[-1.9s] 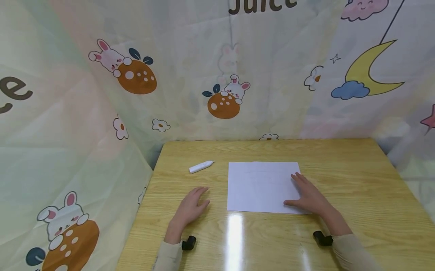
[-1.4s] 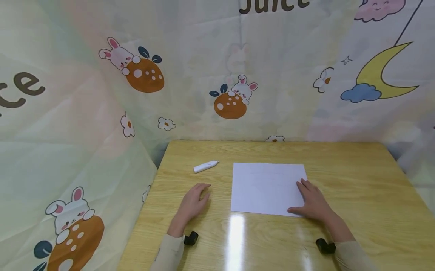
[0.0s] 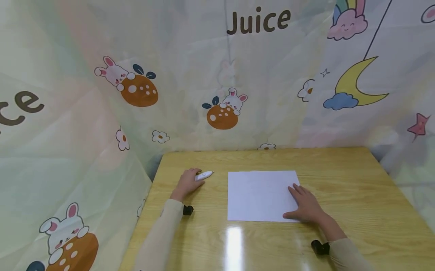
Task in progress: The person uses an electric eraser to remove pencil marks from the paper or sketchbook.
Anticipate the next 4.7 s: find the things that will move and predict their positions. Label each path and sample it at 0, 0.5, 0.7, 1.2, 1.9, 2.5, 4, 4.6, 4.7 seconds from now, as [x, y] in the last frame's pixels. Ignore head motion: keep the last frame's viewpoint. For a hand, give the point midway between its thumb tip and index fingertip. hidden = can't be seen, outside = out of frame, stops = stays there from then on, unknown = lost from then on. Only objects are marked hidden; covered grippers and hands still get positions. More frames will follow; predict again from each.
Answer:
white electric eraser: [202, 176] [202, 175] [202, 174] [203, 174] [209, 176] [225, 178] [234, 183] stops
left hand: [204, 176] [204, 177] [203, 177] [207, 174] [215, 175] [230, 178] [238, 184] stops

